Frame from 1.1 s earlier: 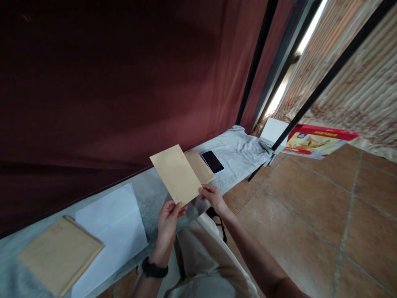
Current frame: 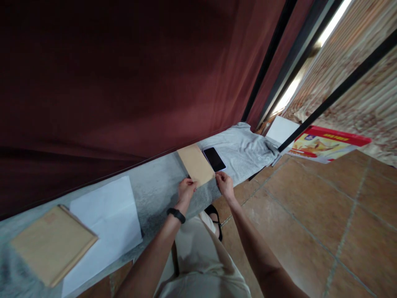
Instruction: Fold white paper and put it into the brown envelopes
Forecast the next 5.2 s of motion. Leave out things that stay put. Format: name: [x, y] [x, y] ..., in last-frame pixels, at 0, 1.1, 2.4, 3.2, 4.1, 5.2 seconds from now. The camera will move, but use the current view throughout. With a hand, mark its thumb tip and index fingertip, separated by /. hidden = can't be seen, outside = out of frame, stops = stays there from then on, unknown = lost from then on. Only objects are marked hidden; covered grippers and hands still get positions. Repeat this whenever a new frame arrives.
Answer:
white paper sheet: [103, 227] [103, 227] [103, 227] [103, 229] [101, 229] [162, 200]
left hand: [198, 183]/[195, 183] [198, 187]/[194, 176] [143, 245]/[138, 231] [124, 244]/[131, 234] [125, 246]/[132, 240] [145, 232]/[143, 222]

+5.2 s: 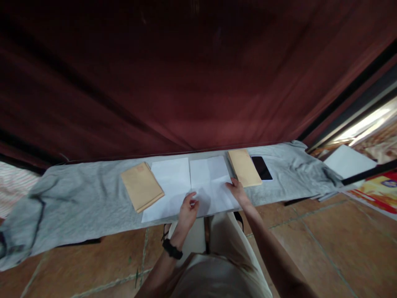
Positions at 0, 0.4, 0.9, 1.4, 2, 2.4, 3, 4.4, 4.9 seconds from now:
white paper sheet: [212, 184] [216, 177] [220, 166] [209, 176] [200, 183] [198, 183] [216, 176] [213, 178] [213, 178]
left hand: [198, 202]/[196, 194] [198, 188]/[194, 183] [201, 177]/[195, 172] [200, 179]/[198, 177] [193, 178]/[198, 175] [189, 171]/[197, 170] [207, 191]/[202, 182] [200, 186]/[196, 177] [198, 186]/[196, 179]
right hand: [226, 183]/[226, 184] [235, 180]/[232, 178] [242, 175]/[235, 171] [206, 205]/[203, 189] [226, 196]/[227, 183] [219, 218]/[215, 196] [229, 195]/[228, 190] [226, 196]/[224, 204] [228, 197]/[224, 205]

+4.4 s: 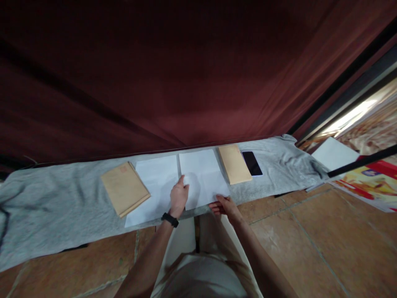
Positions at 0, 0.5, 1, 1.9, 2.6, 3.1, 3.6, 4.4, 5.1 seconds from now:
left hand: [188, 185]/[185, 176] [186, 186]/[185, 178] [205, 189]/[204, 176] [208, 188]/[204, 177] [199, 178]/[196, 169] [206, 205]/[205, 192] [207, 205]/[205, 191] [205, 184]/[199, 173] [193, 190]/[190, 177]
right hand: [215, 195]/[213, 203] [217, 197]/[213, 204] [204, 183]/[201, 175] [204, 171]/[202, 163] [206, 183]/[205, 173] [206, 184]/[205, 173] [206, 184]/[205, 174] [213, 197]/[213, 186] [205, 186]/[203, 176]

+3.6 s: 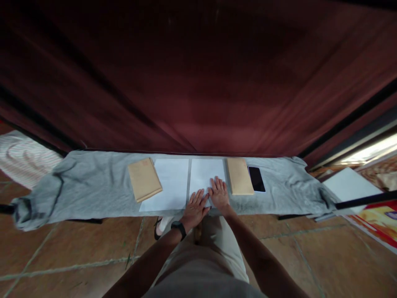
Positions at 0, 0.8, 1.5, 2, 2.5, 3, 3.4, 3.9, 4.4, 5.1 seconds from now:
white paper sheet: [207, 181] [207, 181] [207, 181] [207, 181] [207, 181] [207, 181] [207, 181] [209, 189] [208, 197] [208, 187]
left hand: [208, 209]/[209, 196] [210, 189]/[206, 179] [199, 192]/[198, 181] [205, 176]/[207, 169] [215, 176]/[218, 169] [197, 213]/[204, 200] [200, 208]/[205, 200] [198, 210]/[204, 211] [191, 213]/[194, 209] [193, 188]/[190, 194]
right hand: [210, 190]/[211, 180] [215, 203]/[216, 193] [209, 191]/[209, 182] [206, 192]/[209, 182] [206, 192]/[208, 183] [218, 214]/[216, 201] [220, 213]/[217, 201] [222, 212]/[215, 204] [226, 212]/[223, 212] [225, 191]/[224, 195]

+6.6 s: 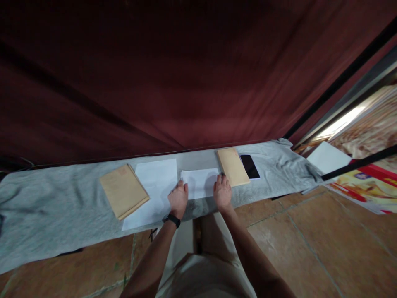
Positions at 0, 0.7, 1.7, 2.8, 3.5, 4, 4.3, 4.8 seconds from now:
left hand: [186, 186]/[182, 185] [185, 185]/[181, 183] [202, 190]/[197, 179] [202, 211]/[201, 198] [200, 210]/[197, 197] [193, 198]/[188, 191] [195, 200]/[189, 190] [197, 201]/[188, 190]
right hand: [218, 183]/[218, 177] [203, 191]/[206, 180] [210, 193]/[215, 183] [204, 177]/[205, 168] [207, 171]/[205, 171] unknown

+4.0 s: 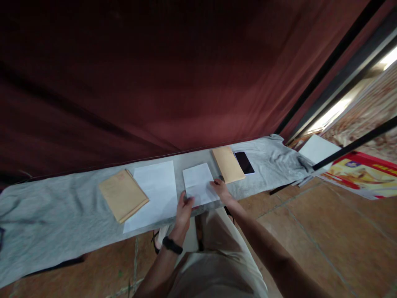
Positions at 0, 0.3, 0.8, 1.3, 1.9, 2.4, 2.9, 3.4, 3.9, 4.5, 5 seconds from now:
left hand: [191, 197]/[186, 190] [193, 199]/[187, 189] [195, 199]/[186, 190] [192, 196]/[190, 192] [196, 185]/[190, 175] [190, 179]/[187, 173] [186, 174]/[186, 175] [187, 179]/[186, 176] [204, 208]/[201, 194] [199, 206]/[203, 196] [196, 204]/[204, 195]

